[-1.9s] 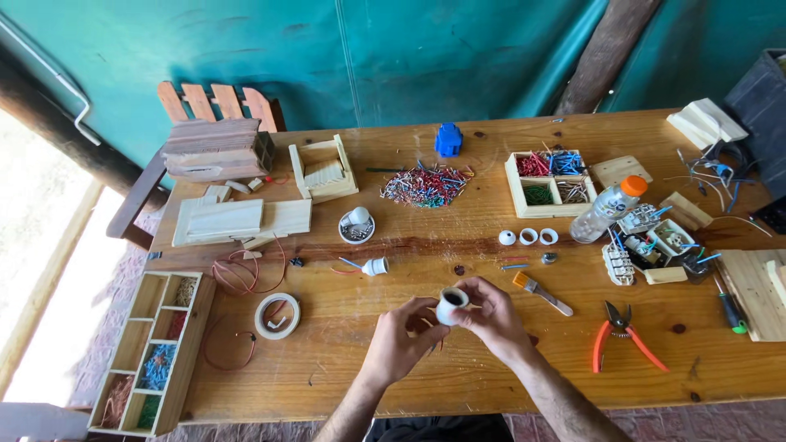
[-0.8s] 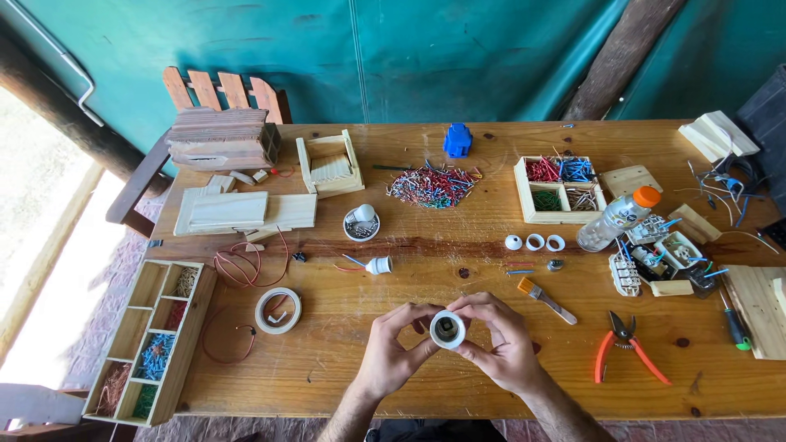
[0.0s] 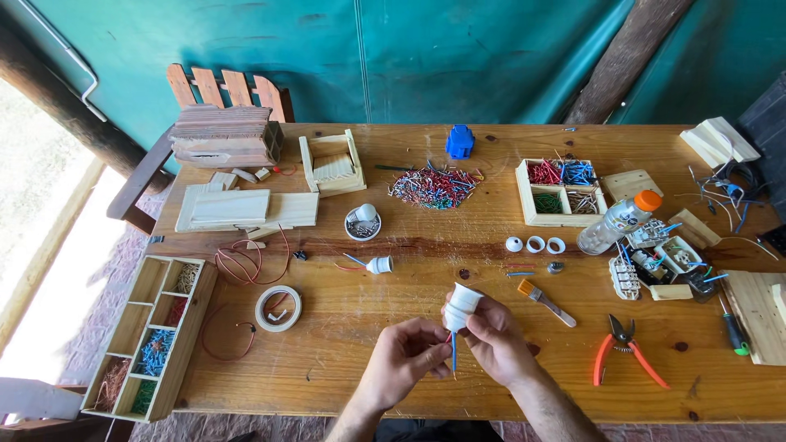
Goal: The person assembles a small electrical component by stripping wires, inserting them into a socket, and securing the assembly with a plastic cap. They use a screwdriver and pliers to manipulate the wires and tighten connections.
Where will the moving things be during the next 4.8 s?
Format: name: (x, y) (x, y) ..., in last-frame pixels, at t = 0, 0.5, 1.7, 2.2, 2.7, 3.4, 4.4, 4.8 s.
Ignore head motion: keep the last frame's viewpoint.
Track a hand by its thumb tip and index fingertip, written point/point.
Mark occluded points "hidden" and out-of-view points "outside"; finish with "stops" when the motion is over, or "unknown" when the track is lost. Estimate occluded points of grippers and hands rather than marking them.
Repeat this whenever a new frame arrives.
white lamp socket with red and blue wires: (461, 308) (464, 311) (481, 334) (478, 346) (485, 288) (455, 246) stops
white lamp socket with splayed wires: (378, 264) (378, 264) (378, 264) (378, 264) (378, 264) (378, 264) (378, 264) (397, 252)
left hand: (451, 351)/(447, 343) (426, 326)/(433, 340) (415, 337)/(417, 341) (417, 332)/(415, 346) (408, 321)/(414, 322) (398, 321)/(399, 320) (386, 284)/(371, 258) (394, 266)/(390, 247)
right hand: (470, 321)/(454, 297) (468, 322)/(454, 300) (480, 348)/(476, 321) (471, 362)/(472, 332) (478, 298)/(480, 279) (451, 254)/(451, 240) (491, 296)/(489, 280) (508, 314)/(507, 306)

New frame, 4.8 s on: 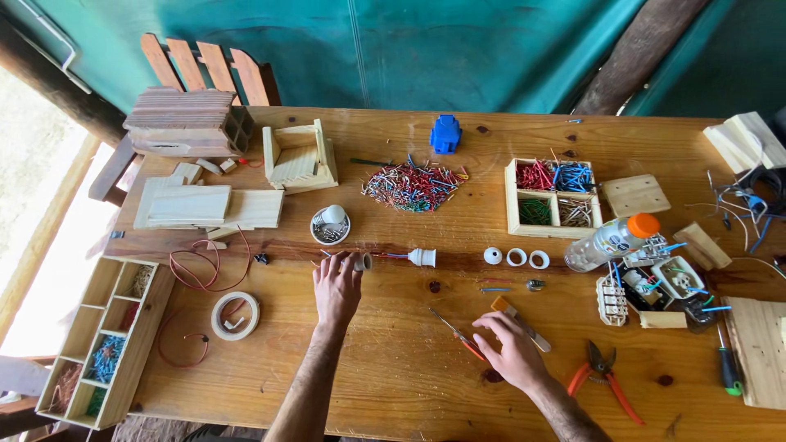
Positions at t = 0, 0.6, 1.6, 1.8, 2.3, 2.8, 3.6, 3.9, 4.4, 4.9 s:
small dark socket insert with metal terminals: (534, 284) (534, 284) (473, 312) (461, 325) (448, 326) (443, 338) (436, 388) (439, 394) (439, 390) (442, 380)
orange-handled screwdriver: (461, 336) (461, 336) (461, 336) (461, 336) (461, 336) (461, 330) (533, 400) (527, 406) (526, 406) (528, 397)
left hand: (361, 273)/(357, 254) (403, 290)/(404, 277) (473, 326)/(478, 308) (474, 338)/(461, 320) (463, 350)/(460, 323) (447, 349)/(450, 336) (444, 401)/(445, 389) (445, 406)/(444, 393) (447, 401)/(447, 390) (447, 390)/(446, 377)
right hand: (474, 336)/(475, 326) (524, 321)/(526, 311) (485, 318)/(481, 303) (484, 326)/(483, 307) (509, 329)/(516, 312) (463, 335)/(462, 345) (540, 416)/(523, 398) (532, 418)/(516, 401) (528, 420)/(517, 396) (532, 413)/(520, 390)

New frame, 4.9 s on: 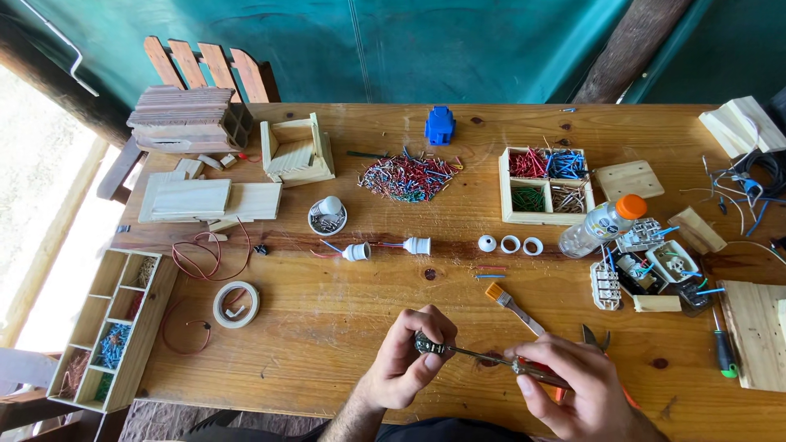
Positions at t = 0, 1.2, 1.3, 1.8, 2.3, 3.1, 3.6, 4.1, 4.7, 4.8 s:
small dark socket insert with metal terminals: (430, 345) (434, 341) (438, 336) (435, 340) (438, 353) (431, 346) (433, 354) (413, 360) (434, 335) (439, 334)
orange-handled screwdriver: (516, 363) (511, 372) (510, 370) (510, 370) (510, 369) (515, 342) (463, 322) (455, 325) stops
left hand: (435, 355)/(434, 343) (458, 367)/(424, 341) (451, 368)/(432, 342) (434, 349)/(438, 337) (444, 361)/(445, 349) (439, 359)/(437, 341) (440, 376)/(431, 352) (420, 370)/(413, 357) (444, 345)/(440, 334) (444, 340)/(438, 322)
right hand: (518, 378)/(508, 358) (516, 383)/(509, 361) (515, 382)/(508, 360) (516, 382)/(512, 363) (516, 380)/(511, 358) (524, 347)/(514, 346) (462, 324)/(469, 321) (453, 327)/(465, 314) (498, 316)/(504, 307) (499, 304)/(503, 295)

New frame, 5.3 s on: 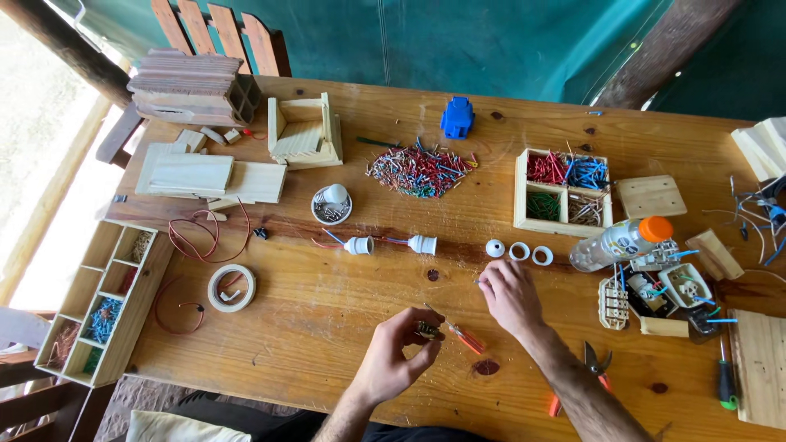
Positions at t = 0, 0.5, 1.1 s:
small dark socket insert with metal terminals: (427, 330) (413, 326) (410, 331)
short blue wire: (481, 282) (453, 330) (452, 351)
right hand: (481, 285)/(484, 283) (452, 328)/(453, 323) (451, 343)/(452, 333)

